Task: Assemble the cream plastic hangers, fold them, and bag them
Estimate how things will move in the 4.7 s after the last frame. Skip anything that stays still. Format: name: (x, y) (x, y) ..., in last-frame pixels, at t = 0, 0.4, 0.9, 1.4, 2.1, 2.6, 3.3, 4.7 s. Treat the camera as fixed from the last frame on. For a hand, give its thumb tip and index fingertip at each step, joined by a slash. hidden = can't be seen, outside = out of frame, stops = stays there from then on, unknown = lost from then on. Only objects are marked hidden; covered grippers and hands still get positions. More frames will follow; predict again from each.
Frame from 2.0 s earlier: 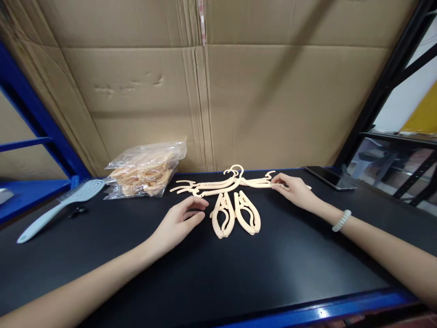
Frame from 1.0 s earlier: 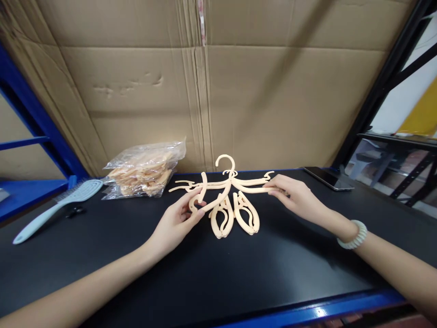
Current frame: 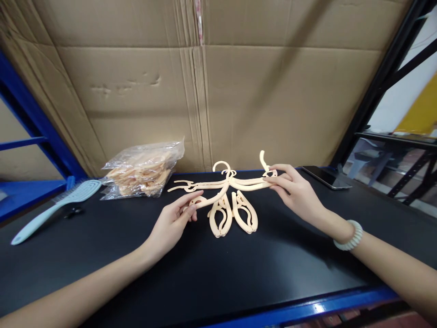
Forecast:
cream folding hanger: (228, 185) (229, 185) (231, 214) (228, 231) (225, 223) (231, 236) (262, 206) (265, 211)
left hand: (198, 203)/(203, 192) (198, 204)/(203, 192) (203, 202)/(194, 183) (215, 211)/(214, 202) (216, 215)/(217, 199) (223, 223)/(221, 207) (213, 223)/(219, 211) (221, 252)/(234, 226)
right hand: (275, 184)/(263, 181) (266, 191)/(263, 183) (267, 189)/(264, 177) (253, 237)/(235, 227) (255, 248)/(231, 217) (257, 256)/(230, 232) (262, 202)/(263, 206) unknown

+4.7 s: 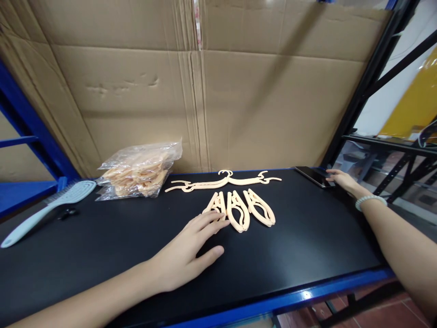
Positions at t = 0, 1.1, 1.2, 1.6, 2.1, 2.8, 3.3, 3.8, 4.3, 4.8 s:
cream folding hanger: (226, 181) (226, 181) (226, 181) (226, 181) (229, 182) (245, 157) (221, 183) (223, 185) (222, 182) (232, 204)
left hand: (219, 248)/(232, 223) (218, 245)/(230, 223) (217, 243)/(230, 222) (217, 238)/(228, 220) (216, 234)/(226, 219) (200, 201)/(198, 193) (203, 205)/(199, 188) (200, 202)/(201, 196) (199, 202)/(201, 197) (201, 202)/(195, 190)

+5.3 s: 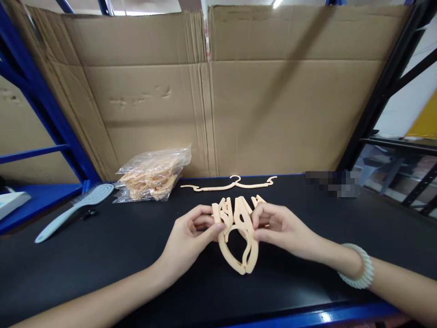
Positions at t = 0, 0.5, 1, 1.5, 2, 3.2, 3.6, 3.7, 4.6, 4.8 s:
cream folding hanger: (237, 238) (231, 232) (232, 226) (232, 229) (241, 223) (290, 216) stops
left hand: (226, 224)/(221, 215) (220, 217)/(215, 210) (221, 221)/(219, 205) (223, 222)/(223, 210) (226, 226)/(225, 205) (225, 248)/(239, 227) (223, 245)/(235, 227) (224, 243)/(235, 226) (221, 234)/(230, 220) (219, 229)/(226, 217)
right hand: (253, 237)/(258, 227) (256, 243)/(235, 224) (256, 245)/(235, 219) (258, 258)/(235, 229) (260, 230)/(240, 212) (338, 174)/(339, 177) unknown

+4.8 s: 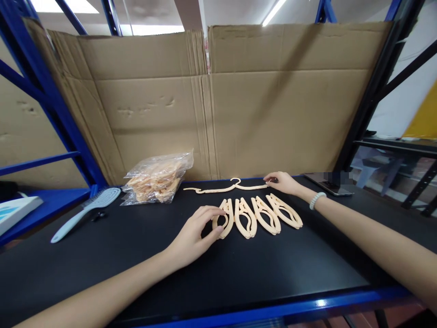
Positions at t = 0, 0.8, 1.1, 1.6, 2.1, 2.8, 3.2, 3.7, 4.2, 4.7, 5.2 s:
cream folding hanger: (236, 187) (253, 170) (245, 178) (236, 193) (233, 191) (235, 219) (229, 229) (225, 235) (226, 235) (278, 189) (304, 209)
left hand: (221, 227)/(228, 216) (210, 208)/(209, 201) (203, 204)/(198, 192) (214, 216)/(217, 202) (212, 214)/(213, 204) (212, 208)/(208, 195) (223, 218)/(222, 207) (223, 223)/(227, 208) (224, 223)/(225, 209) (223, 225)/(226, 206) (225, 239)/(236, 222)
right hand: (269, 183)/(264, 182) (277, 179)/(280, 182) (276, 188)/(279, 192) (272, 194)/(268, 192) (275, 191)/(272, 189) (270, 193)/(268, 179) (248, 229)/(242, 225) (250, 252)/(231, 231) (253, 249)/(233, 233) (282, 189)/(276, 185) (301, 209)/(294, 198)

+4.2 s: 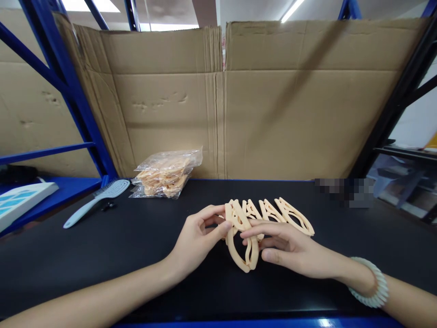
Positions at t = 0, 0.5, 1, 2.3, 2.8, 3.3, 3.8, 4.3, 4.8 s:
cream folding hanger: (295, 217) (295, 217) (295, 217) (255, 188) stops
cream folding hanger: (242, 239) (293, 193) (317, 216) (268, 185) (273, 186) (273, 186) (273, 186) (273, 189) (284, 198)
clear plastic bag: (171, 161) (171, 161) (171, 161) (171, 161) (171, 165) (259, 225) (253, 229) stops
left hand: (233, 223)/(234, 209) (231, 226)/(235, 206) (232, 240)/(245, 224) (202, 181)/(208, 173) (183, 163)/(185, 164) (241, 255)/(245, 262) (242, 236)/(242, 224) (232, 244)/(239, 234) (229, 243)/(247, 247)
right hand: (263, 254)/(243, 235) (295, 193)/(287, 189) (313, 216)/(304, 204) (256, 201)/(253, 188) (262, 192)/(258, 195) (278, 176)/(272, 182) (259, 210)/(256, 208) (289, 193)/(266, 185) (296, 200)/(288, 198)

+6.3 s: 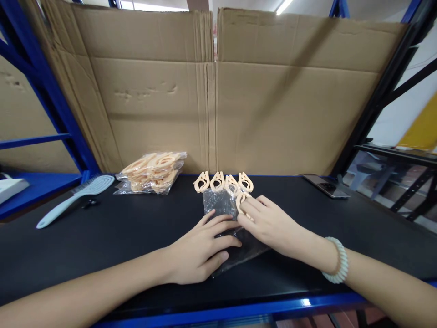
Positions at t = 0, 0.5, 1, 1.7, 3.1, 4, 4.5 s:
cream folding hanger: (232, 185) (232, 185) (232, 185) (232, 185) (254, 185) (255, 218) (248, 214)
cream folding hanger: (246, 182) (245, 183) (277, 188) (237, 235) (225, 219) stops
cream folding hanger: (245, 206) (256, 219) stops
clear plastic bag: (236, 231) (250, 239) (247, 242) (241, 236) (247, 238) (241, 233) (245, 237)
left hand: (223, 255)/(243, 250) (228, 269)/(247, 259) (230, 255)/(242, 253) (226, 250)/(242, 246) (223, 248)/(238, 246) (225, 243)/(241, 240) (224, 247)/(240, 247)
right hand: (245, 223)/(245, 224) (257, 184)/(238, 177) (284, 192)/(278, 189) (249, 258)/(240, 253) (266, 186)/(259, 185) (258, 243)/(261, 246) (236, 183)/(224, 179)

